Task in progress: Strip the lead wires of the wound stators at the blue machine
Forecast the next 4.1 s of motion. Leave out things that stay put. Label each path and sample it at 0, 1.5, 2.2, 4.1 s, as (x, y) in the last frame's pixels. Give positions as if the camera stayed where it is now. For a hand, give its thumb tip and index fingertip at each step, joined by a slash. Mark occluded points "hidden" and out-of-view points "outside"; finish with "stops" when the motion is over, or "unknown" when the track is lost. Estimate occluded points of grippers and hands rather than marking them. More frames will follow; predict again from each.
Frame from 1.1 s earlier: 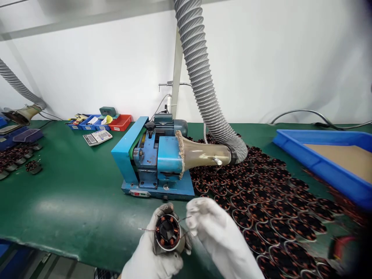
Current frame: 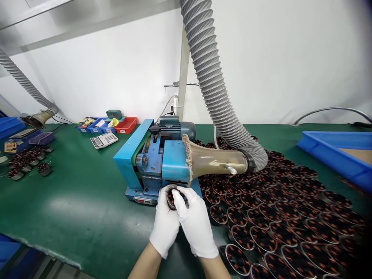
copper-wound stator: (174, 198) (183, 255) (174, 196) hidden
left hand: (180, 202)/(175, 189) (189, 269)/(184, 233) (184, 201)/(176, 186) (140, 233)/(135, 239)
right hand: (176, 192)/(173, 191) (191, 211)/(189, 206) (179, 190)/(174, 187) (199, 264)/(193, 262)

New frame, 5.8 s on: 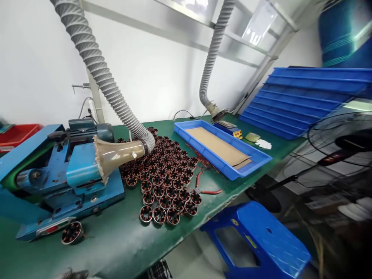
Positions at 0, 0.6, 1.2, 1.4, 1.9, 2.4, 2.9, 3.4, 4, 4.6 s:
copper-wound stator: (73, 233) (73, 233) (67, 245) (64, 256) (85, 256) (94, 244) (89, 211) (91, 194) (84, 236) (93, 217)

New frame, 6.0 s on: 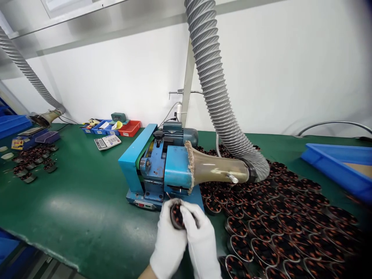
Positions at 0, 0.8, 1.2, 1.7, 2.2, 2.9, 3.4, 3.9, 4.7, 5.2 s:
copper-wound stator: (178, 215) (175, 253) (178, 257) (179, 251) (175, 199) (155, 231) (60, 204) hidden hidden hidden
copper-wound stator: (235, 269) (235, 269) (235, 269) (235, 269) (235, 269) (235, 269) hidden hidden (186, 278) (187, 276)
left hand: (187, 219)/(179, 202) (190, 278)/(177, 219) (186, 274)/(181, 229) (189, 267)/(179, 230) (180, 205)/(174, 191) (152, 244)/(159, 213) (67, 207)/(63, 202) (140, 244)/(135, 257) outside/(190, 245) outside/(178, 227)
right hand: (182, 208)/(177, 205) (183, 256)/(188, 256) (211, 239)/(201, 226) (214, 212)/(212, 204) (180, 196)/(176, 191) (175, 242)/(172, 227) unknown

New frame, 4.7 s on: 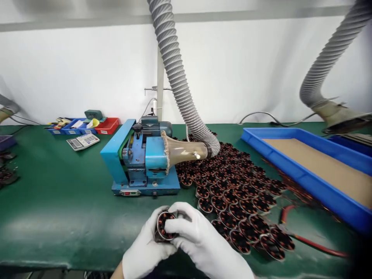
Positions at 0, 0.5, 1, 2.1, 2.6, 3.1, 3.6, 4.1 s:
copper-wound stator: (166, 226) (167, 225) (160, 203) (159, 212) (164, 224) (168, 226) (158, 189) (159, 183)
left hand: (173, 251)/(170, 211) (174, 236)/(160, 200) (165, 208)/(159, 192) (170, 226)/(162, 198) (174, 227)/(165, 210) (173, 236)/(170, 211) (161, 191)/(156, 180) (162, 189)/(158, 179)
right hand: (174, 233)/(164, 230) (163, 201)/(162, 200) (160, 199)/(158, 192) (172, 195)/(167, 190) (172, 205)/(172, 206) (173, 193)/(170, 191) (157, 184)/(156, 181) (162, 181)/(158, 181)

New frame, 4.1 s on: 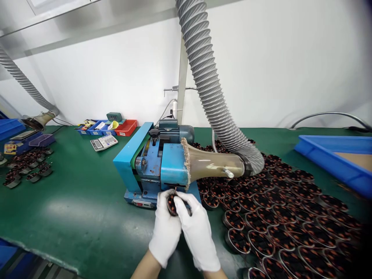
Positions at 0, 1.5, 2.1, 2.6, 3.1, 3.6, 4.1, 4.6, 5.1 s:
copper-wound stator: (174, 204) (174, 199) (160, 236) (106, 241) hidden hidden hidden hidden hidden
copper-wound stator: (238, 241) (238, 241) (238, 241) (238, 241) (233, 241) (174, 257) (177, 269) (173, 214) (176, 199)
left hand: (178, 210)/(174, 196) (179, 202)/(174, 190) (161, 240)/(168, 222) (113, 241)/(109, 230) (119, 233)/(113, 239) outside/(181, 237) outside/(181, 245) (179, 217)/(171, 201) (182, 200)/(174, 190)
right hand: (178, 201)/(173, 199) (177, 193)/(173, 190) (181, 239)/(174, 228) (217, 258)/(208, 249) (230, 247)/(231, 247) (178, 278)/(170, 265) (184, 239)/(185, 250) (171, 213)/(171, 203) (175, 195)/(173, 191)

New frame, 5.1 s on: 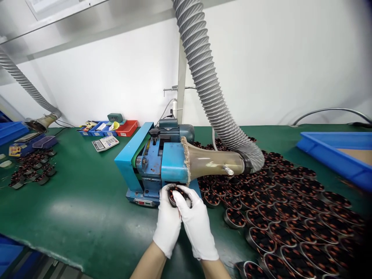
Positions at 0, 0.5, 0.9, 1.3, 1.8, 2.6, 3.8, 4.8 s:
copper-wound stator: (177, 197) (171, 231) (174, 254) (182, 254) (175, 213) (174, 231) (174, 198) (133, 227)
left hand: (183, 198)/(175, 188) (190, 256)/(175, 215) unknown
right hand: (176, 192)/(174, 189) (193, 228)/(185, 220) (203, 224)/(200, 237) (187, 211)/(184, 207) (172, 206)/(169, 201) (179, 218)/(177, 222) (175, 193)/(172, 190) (165, 244)/(161, 240)

